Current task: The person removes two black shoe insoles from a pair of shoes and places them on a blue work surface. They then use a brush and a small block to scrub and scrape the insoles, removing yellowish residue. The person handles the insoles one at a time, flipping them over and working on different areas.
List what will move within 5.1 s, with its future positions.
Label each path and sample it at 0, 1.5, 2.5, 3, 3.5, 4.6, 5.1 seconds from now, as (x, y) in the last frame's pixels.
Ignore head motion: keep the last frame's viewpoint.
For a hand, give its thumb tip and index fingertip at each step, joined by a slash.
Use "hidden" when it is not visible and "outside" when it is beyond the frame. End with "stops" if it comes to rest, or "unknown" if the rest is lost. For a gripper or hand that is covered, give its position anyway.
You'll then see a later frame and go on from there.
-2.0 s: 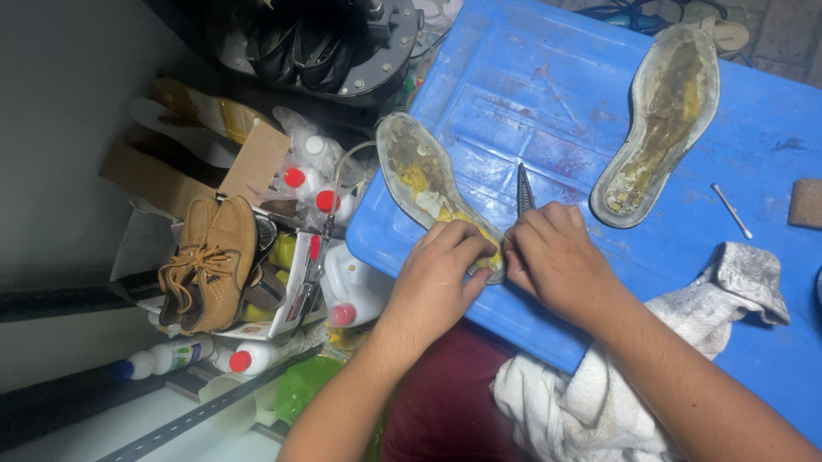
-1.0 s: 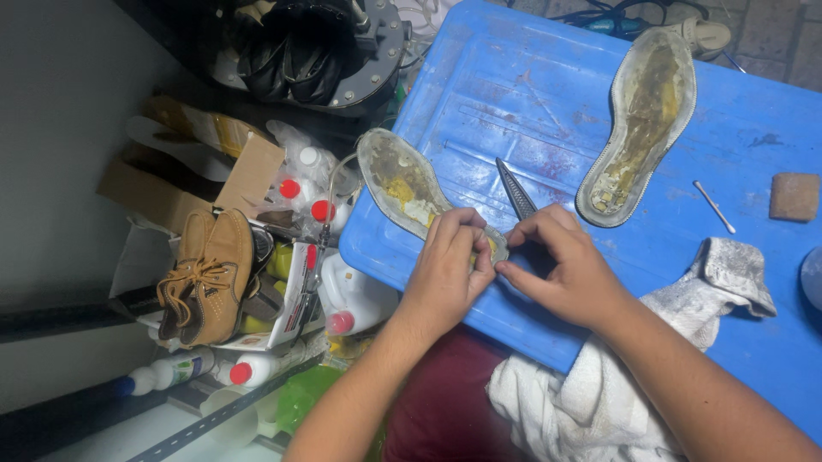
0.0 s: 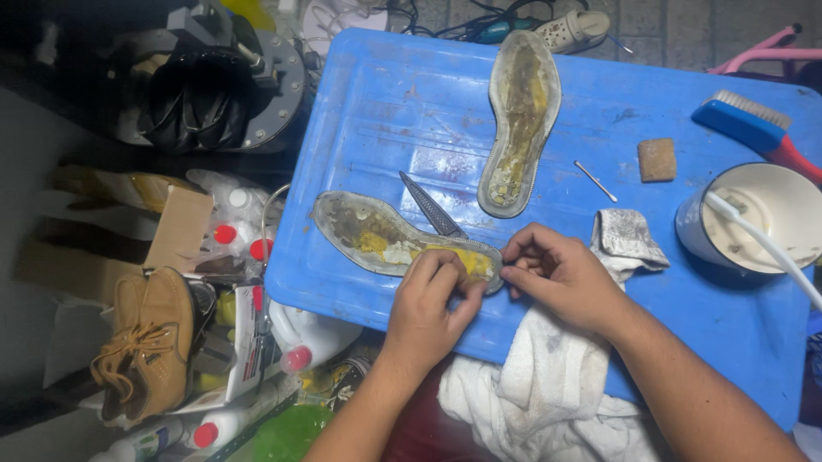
worn insole with yellow and white residue: (403, 245) (411, 255) (402, 261) (395, 256) (375, 272) (373, 273) (394, 273)
left hand: (478, 286)/(463, 282) (482, 297)/(498, 279) (501, 292)/(507, 277) (468, 284)/(470, 271) (467, 322)/(463, 259) (469, 287)/(469, 270) (485, 273)/(481, 267)
right hand: (505, 275)/(506, 263) (517, 262)/(521, 245) (516, 261)/(523, 244) (514, 268)/(514, 254) (502, 263)/(494, 248) (503, 283)/(501, 268) (508, 286)/(511, 270)

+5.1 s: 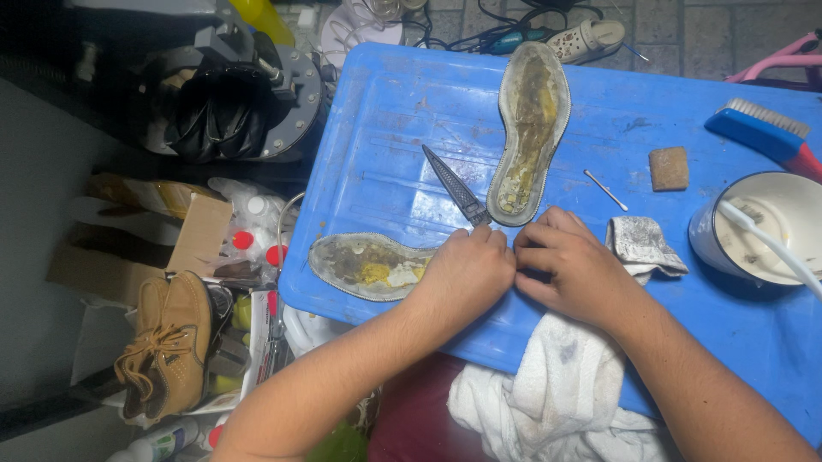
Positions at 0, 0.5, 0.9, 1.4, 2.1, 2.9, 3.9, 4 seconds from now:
worn insole with yellow and white residue: (406, 268) (393, 265) (392, 264) (390, 257) (386, 256) (385, 260) (250, 312) (250, 312)
left hand: (496, 270)/(492, 265) (495, 284)/(490, 264) (492, 284)/(489, 259) (474, 260)/(472, 247) (459, 269)/(450, 258) (443, 297)/(450, 274) (260, 307)/(227, 288) (252, 307)/(222, 287)
right hand: (518, 283)/(521, 267) (510, 280)/(519, 266) (510, 279)/(518, 266) (509, 281)/(512, 264) (495, 277)/(498, 264) (503, 270)/(518, 265) (597, 254)/(605, 232) (591, 253)/(596, 230)

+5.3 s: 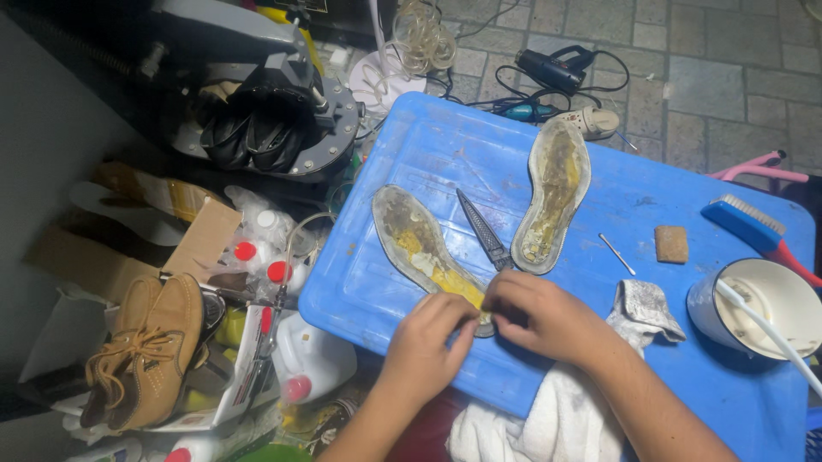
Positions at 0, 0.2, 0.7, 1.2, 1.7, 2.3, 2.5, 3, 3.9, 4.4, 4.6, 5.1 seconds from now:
worn insole with yellow and white residue: (434, 263) (438, 257) (446, 255) (452, 255) (454, 254) (453, 255) stops
left hand: (474, 324)/(474, 314) (484, 326)/(480, 314) (493, 325)/(492, 311) (485, 312)/(482, 300) (480, 313)/(476, 302) (493, 323)/(497, 310) (490, 322)/(492, 305) (487, 316)/(481, 299) (482, 309)/(480, 297) (500, 312)/(496, 294) (498, 309)/(497, 300) (496, 296)/(490, 280)
right hand: (498, 324)/(492, 307) (496, 330)/(505, 307) (503, 327)/(510, 307) (504, 318)/(502, 301) (498, 316)/(500, 305) (509, 319)/(507, 298) (506, 322)/(506, 298) (504, 325)/(502, 302) (494, 308)/(499, 298) (516, 284)/(513, 280) (518, 283)/(518, 285) (511, 303)/(519, 282)

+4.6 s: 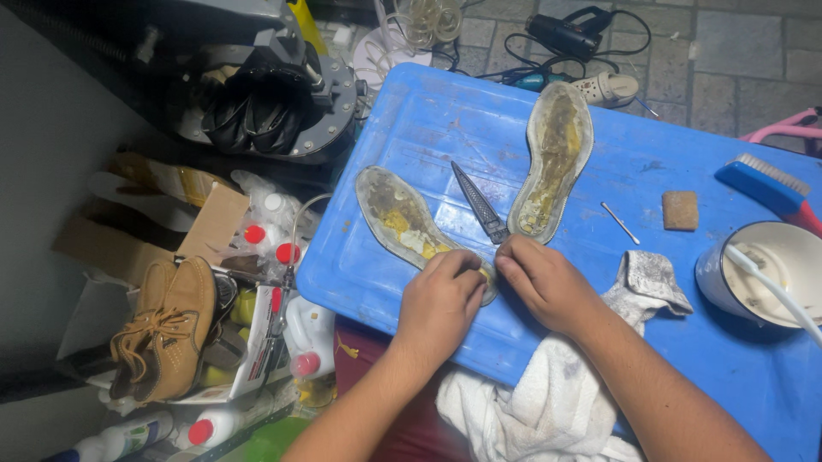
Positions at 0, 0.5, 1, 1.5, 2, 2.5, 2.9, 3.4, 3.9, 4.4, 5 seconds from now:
left hand: (482, 290)/(481, 280) (480, 276)/(472, 260) (477, 275)/(467, 261) (462, 267)/(452, 263) (479, 286)/(475, 274) (491, 287)/(478, 261) (473, 273)/(469, 254) (479, 281)/(478, 270) (481, 270)/(471, 254) (460, 260)/(455, 255) (435, 284)/(423, 279)
right hand: (501, 262)/(503, 264) (497, 283)/(506, 262) (492, 289)/(498, 258) (495, 285)/(501, 256) (495, 284)/(503, 257) (494, 284)/(507, 258) (495, 286)/(507, 257) (497, 284)/(508, 255) (495, 283)/(509, 256) (496, 283)/(510, 254) (505, 267)/(512, 242)

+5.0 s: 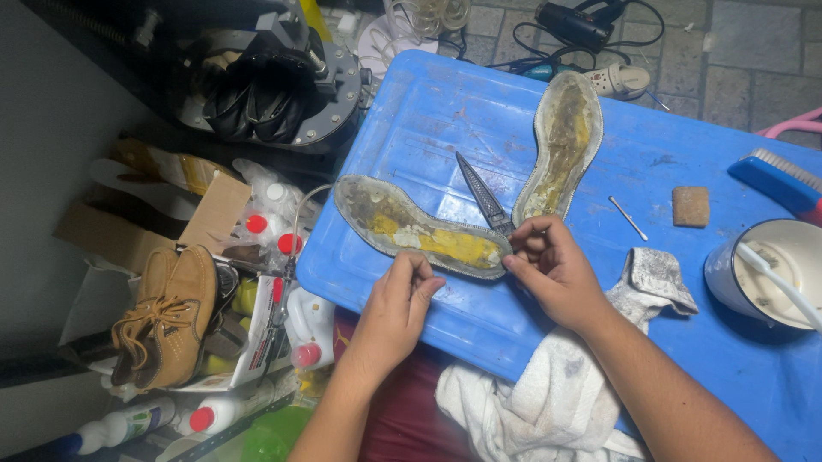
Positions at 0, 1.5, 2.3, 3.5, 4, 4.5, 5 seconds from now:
worn insole with yellow and white residue: (421, 232) (394, 264) (388, 265) (387, 270) (387, 269) (380, 266) (382, 262)
left hand: (437, 280)/(425, 275) (505, 270)/(491, 237) (488, 261)/(508, 232) (502, 275)/(496, 223) (503, 270)/(495, 221) (483, 262)/(497, 215) (482, 266)/(497, 217)
right hand: (509, 264)/(517, 238) (518, 263)/(523, 240) (518, 261)/(523, 239) (517, 259)/(527, 235) (518, 256)/(529, 232) stops

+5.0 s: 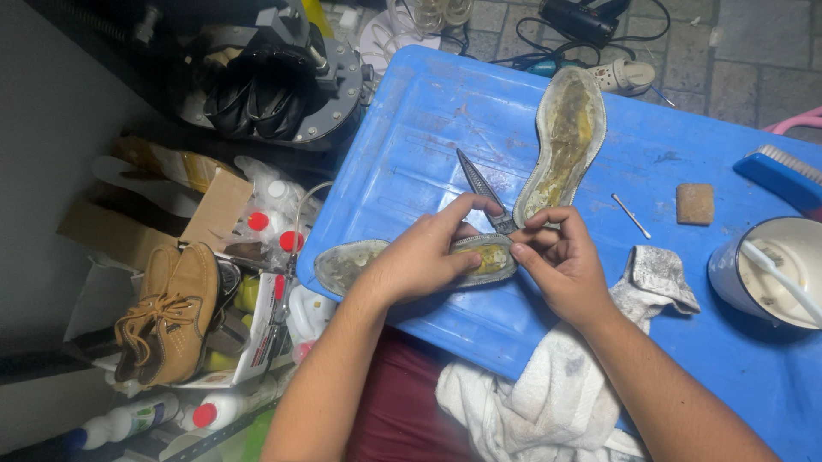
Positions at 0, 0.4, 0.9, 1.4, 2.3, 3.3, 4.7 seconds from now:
worn insole with yellow and white residue: (379, 259) (415, 223) (434, 213) (426, 223) (428, 227) (422, 230) (421, 221)
left hand: (479, 263)/(494, 213) (485, 260)/(479, 245) (480, 269)/(476, 262) (476, 273)/(466, 264) (464, 270)/(450, 266) (392, 301)/(373, 278) (431, 259)/(434, 246)
right hand: (519, 250)/(532, 224) (523, 250)/(537, 215) (503, 280)/(497, 243) (498, 280)/(496, 243) (492, 297)/(496, 273) (467, 291)/(469, 279) (464, 310)/(482, 274)

